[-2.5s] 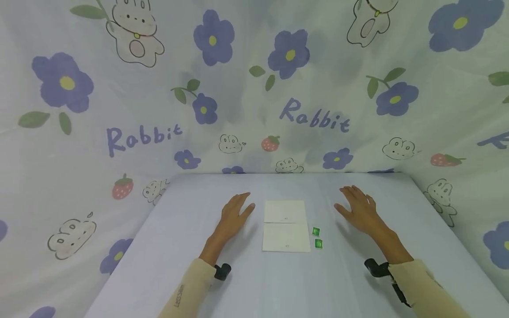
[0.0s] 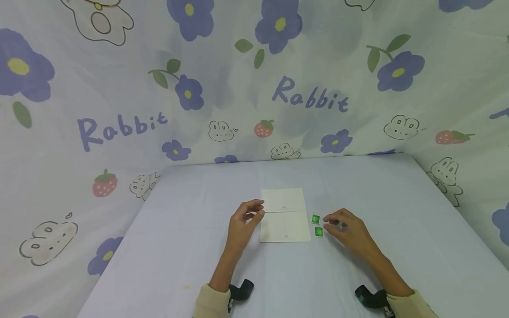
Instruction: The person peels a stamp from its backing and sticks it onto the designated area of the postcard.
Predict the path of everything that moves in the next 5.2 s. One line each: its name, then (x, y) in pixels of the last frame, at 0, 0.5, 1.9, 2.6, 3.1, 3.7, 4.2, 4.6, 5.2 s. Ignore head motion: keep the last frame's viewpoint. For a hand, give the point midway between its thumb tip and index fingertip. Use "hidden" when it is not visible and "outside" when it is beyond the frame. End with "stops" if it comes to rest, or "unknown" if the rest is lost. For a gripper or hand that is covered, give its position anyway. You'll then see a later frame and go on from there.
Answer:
green stamp: (319, 231) (319, 231) (324, 225) (324, 224) (323, 224) (320, 223) (318, 225) (316, 225) (308, 230)
left hand: (254, 208) (258, 210) (259, 214) (261, 214) (264, 215) (275, 220) (285, 227) (293, 232) (298, 235)

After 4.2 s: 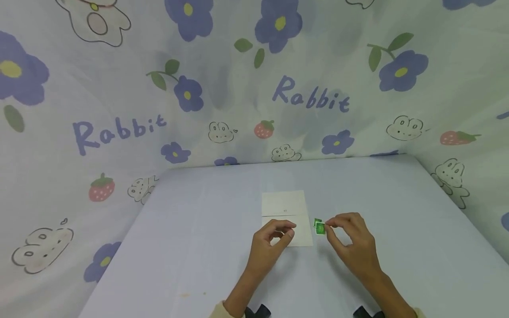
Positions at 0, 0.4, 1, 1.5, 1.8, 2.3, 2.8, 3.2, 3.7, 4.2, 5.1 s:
green stamp: (321, 229) (318, 229) (310, 235) (307, 235) (308, 234) (305, 236) (307, 238) (308, 236) (306, 234) stops
left hand: (286, 231) (295, 236) (300, 240) (297, 238) (297, 237) (295, 236) (296, 239) (298, 240) (293, 239) stops
right hand: (320, 228) (319, 229) (312, 237) (308, 242) (306, 242) (304, 243) (304, 241) (308, 238) (320, 228) (323, 230) (310, 238)

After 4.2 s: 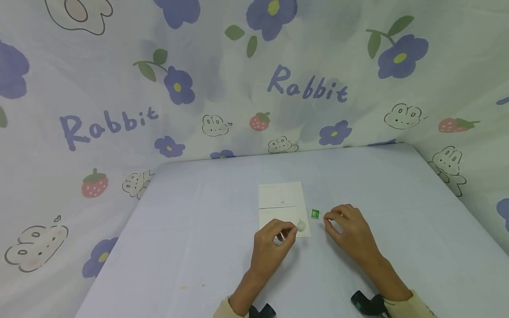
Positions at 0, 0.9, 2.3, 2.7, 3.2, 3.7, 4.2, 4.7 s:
green stamp: (301, 225) (300, 227) (303, 231) (309, 224) (310, 222) (312, 218) (311, 215) (311, 210)
left hand: (288, 231) (286, 233) (293, 240) (285, 232) (266, 217) (255, 206) (252, 198) (254, 199)
right hand: (320, 223) (306, 231) (299, 236) (305, 229) (307, 226) (308, 223) (308, 218) (308, 213)

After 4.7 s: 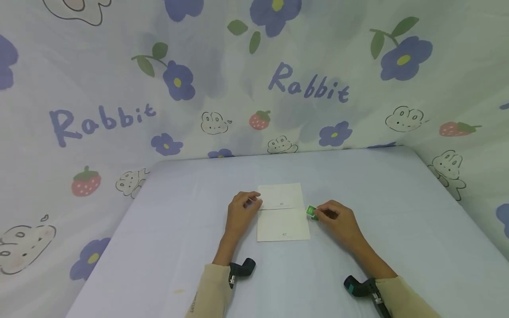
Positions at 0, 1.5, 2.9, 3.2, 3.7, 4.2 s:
green stamp: (311, 211) (301, 189) (296, 187) stops
right hand: (308, 214) (296, 191) (292, 188) (292, 184) (288, 189) (299, 191)

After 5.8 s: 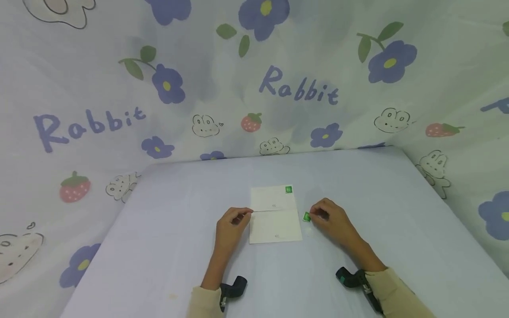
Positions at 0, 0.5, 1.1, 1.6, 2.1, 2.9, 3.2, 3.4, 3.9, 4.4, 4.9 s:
green stamp: (307, 216) (311, 215) (306, 219) (298, 226) (294, 232) stops
left hand: (243, 215) (243, 216) (268, 225) (285, 234) (285, 234) (284, 236) stops
right hand: (303, 217) (307, 215) (304, 221) (298, 228) (291, 236) (289, 234) (293, 230) (297, 227) (305, 224) (308, 223) (297, 230)

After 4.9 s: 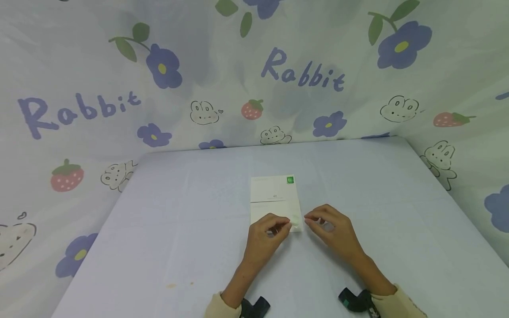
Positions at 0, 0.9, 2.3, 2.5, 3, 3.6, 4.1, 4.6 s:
left hand: (283, 226) (280, 223) (283, 225) (280, 223) (272, 219) (261, 214) (254, 212) (250, 212)

